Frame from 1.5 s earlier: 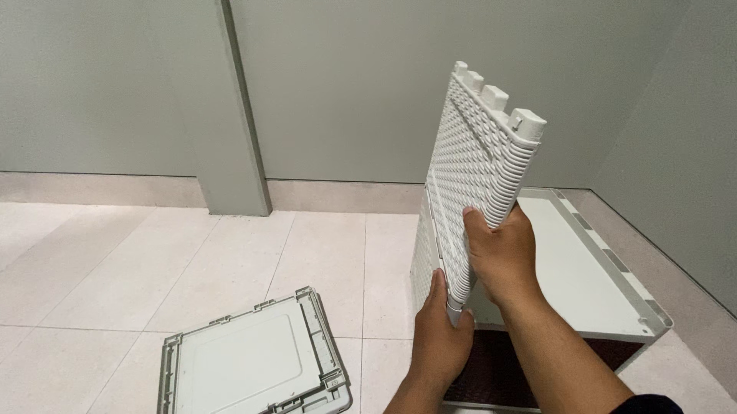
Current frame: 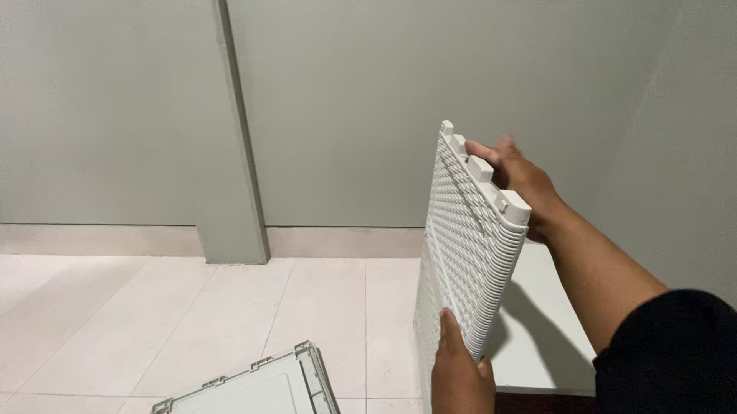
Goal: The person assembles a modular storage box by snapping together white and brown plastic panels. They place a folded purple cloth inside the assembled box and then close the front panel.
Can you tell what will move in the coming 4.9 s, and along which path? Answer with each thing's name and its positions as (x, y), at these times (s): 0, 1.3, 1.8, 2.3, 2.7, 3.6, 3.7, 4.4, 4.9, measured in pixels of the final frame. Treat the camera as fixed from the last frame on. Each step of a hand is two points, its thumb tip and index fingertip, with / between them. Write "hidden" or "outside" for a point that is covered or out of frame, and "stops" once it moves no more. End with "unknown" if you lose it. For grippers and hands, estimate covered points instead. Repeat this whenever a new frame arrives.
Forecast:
white woven-texture side panel: (466, 241) (463, 242) (458, 241) (455, 239) (459, 237) (475, 225) stops
smooth white plastic panel: (244, 397) (244, 397) (244, 397) (244, 397) (244, 397) (244, 397) (244, 397) (252, 390) (304, 366)
left hand: (485, 361)/(439, 313) (486, 377)/(440, 323) (486, 379)/(441, 326) (484, 373)/(440, 322) (493, 372)/(440, 319) outside outside outside outside
right hand: (506, 135)/(467, 148) (483, 159)/(465, 153) (531, 203)/(476, 189) (502, 182)/(479, 164) (505, 162)/(473, 162) (336, 372)/(330, 363) (334, 379)/(333, 371) (326, 385)/(328, 368) (407, 405)/(414, 383)

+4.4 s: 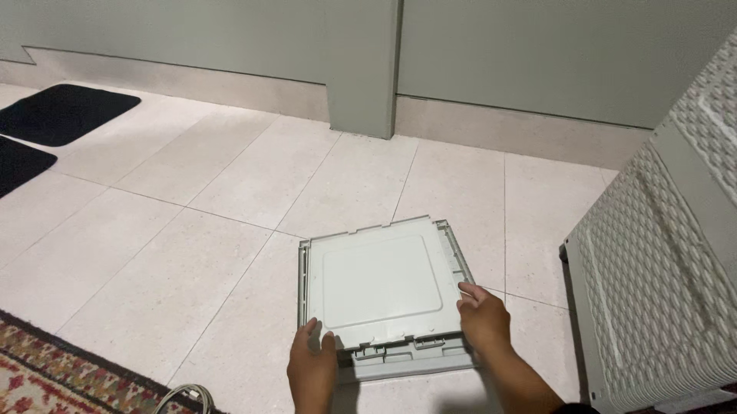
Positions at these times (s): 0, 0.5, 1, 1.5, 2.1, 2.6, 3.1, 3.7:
smooth white plastic panel: (380, 284) (467, 279) (500, 302) (462, 292) (452, 304) (458, 303) (470, 292) (469, 295)
left hand: (328, 334)/(313, 324) (364, 331)/(333, 302) (460, 382)/(427, 333) (505, 379)/(491, 350) (365, 334)/(360, 314) (344, 316)/(359, 310) (371, 322)/(344, 301) (473, 366)/(436, 308)
right hand: (461, 302)/(463, 284) (593, 362)/(595, 335) (590, 390)/(587, 355) outside/(495, 369) (584, 351)/(562, 334) (593, 363)/(574, 341) (612, 363)/(583, 338) (518, 411)/(510, 369)

